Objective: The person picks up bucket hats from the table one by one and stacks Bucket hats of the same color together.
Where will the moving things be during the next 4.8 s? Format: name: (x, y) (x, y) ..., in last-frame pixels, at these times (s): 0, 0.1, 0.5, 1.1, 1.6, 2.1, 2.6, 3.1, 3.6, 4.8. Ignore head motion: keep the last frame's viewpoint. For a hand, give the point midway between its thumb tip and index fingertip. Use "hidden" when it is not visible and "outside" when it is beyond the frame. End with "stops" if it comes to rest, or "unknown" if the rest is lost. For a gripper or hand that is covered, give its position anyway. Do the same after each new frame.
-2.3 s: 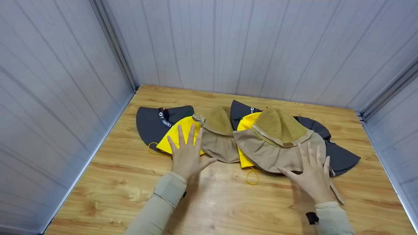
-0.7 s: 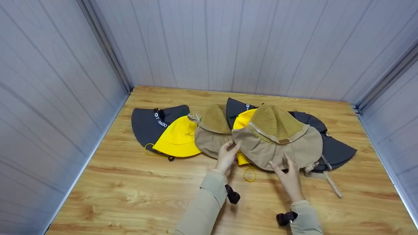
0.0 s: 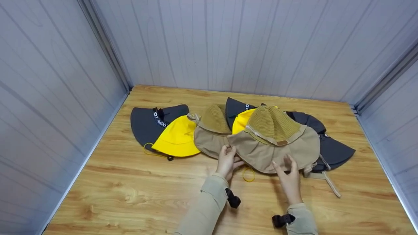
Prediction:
beige sun hat with woven crown: (274, 139) (274, 139) (273, 138) (273, 138) (272, 140) (268, 143) (266, 144) (262, 147) (261, 158) (250, 165)
left hand: (233, 145) (233, 145) (233, 146) (230, 143) (236, 143) (246, 148) (245, 150) (240, 154) (225, 151) (214, 148)
right hand: (280, 157) (283, 157) (279, 162) (285, 160) (280, 162) (271, 164) (267, 166) (291, 159) (296, 161) (281, 153)

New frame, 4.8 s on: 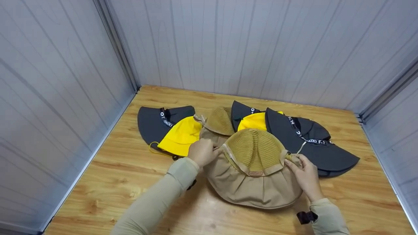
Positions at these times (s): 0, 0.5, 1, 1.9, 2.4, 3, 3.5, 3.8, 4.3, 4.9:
beige sun hat with woven crown: (255, 168) (241, 173) (229, 184) (208, 193) stops
beige sun hat with woven crown: (217, 126) (217, 126) (217, 126) (217, 126) (217, 126) (217, 126) (217, 126) (217, 126) (217, 126) (220, 136)
left hand: (219, 149) (201, 156) (189, 164) (172, 171) (198, 179) (202, 194) (203, 194) (203, 194) (204, 167) (205, 131)
right hand: (285, 157) (278, 163) (263, 172) (242, 182) (233, 179) (221, 201) stops

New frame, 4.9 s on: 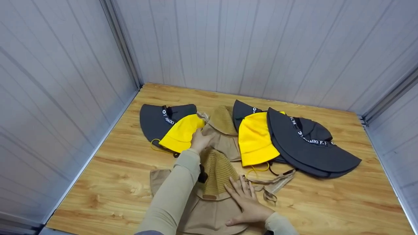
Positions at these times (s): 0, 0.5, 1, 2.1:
beige sun hat with woven crown: (221, 133) (226, 134) (228, 130) (215, 121)
left hand: (207, 129) (218, 130) (222, 117) (208, 105)
right hand: (223, 201) (223, 201) (223, 200) (239, 160)

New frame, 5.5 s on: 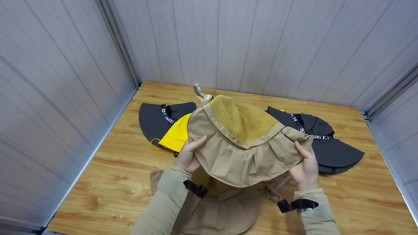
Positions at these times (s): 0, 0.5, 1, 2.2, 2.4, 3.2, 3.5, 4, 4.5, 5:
beige sun hat with woven crown: (246, 142) (245, 155) (237, 158) (211, 181) (209, 188) (202, 184) (198, 182) stops
left hand: (207, 131) (207, 131) (198, 138) (171, 157) (171, 165) (164, 166) (161, 164) (156, 161) (153, 161) (181, 161)

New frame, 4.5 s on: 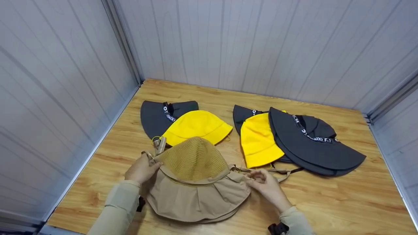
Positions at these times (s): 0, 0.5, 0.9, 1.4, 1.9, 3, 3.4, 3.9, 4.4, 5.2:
left hand: (154, 159) (182, 160) (191, 170) (192, 171) (192, 172) (192, 174) (193, 173) (193, 173) (193, 173) (194, 167)
right hand: (245, 176) (222, 170) (204, 180) (204, 181) (204, 180) (259, 154) (276, 158) (268, 147) (261, 147) (257, 147)

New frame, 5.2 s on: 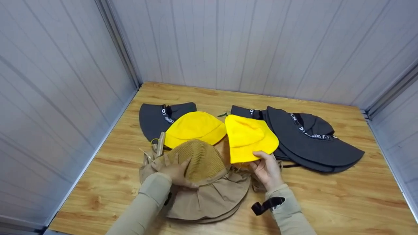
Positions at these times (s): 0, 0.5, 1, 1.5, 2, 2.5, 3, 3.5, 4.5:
yellow bucket hat: (250, 138) (254, 135) (260, 137) (258, 139) (256, 141) (262, 148) (262, 161) (272, 169) (293, 191)
left hand: (193, 168) (223, 144) (236, 137) (240, 137) (235, 136) (230, 141) (227, 151) (236, 158) (252, 180)
right hand: (255, 146) (254, 145) (257, 147) (260, 147) (272, 144) (286, 147) (297, 158) (310, 170) (328, 190)

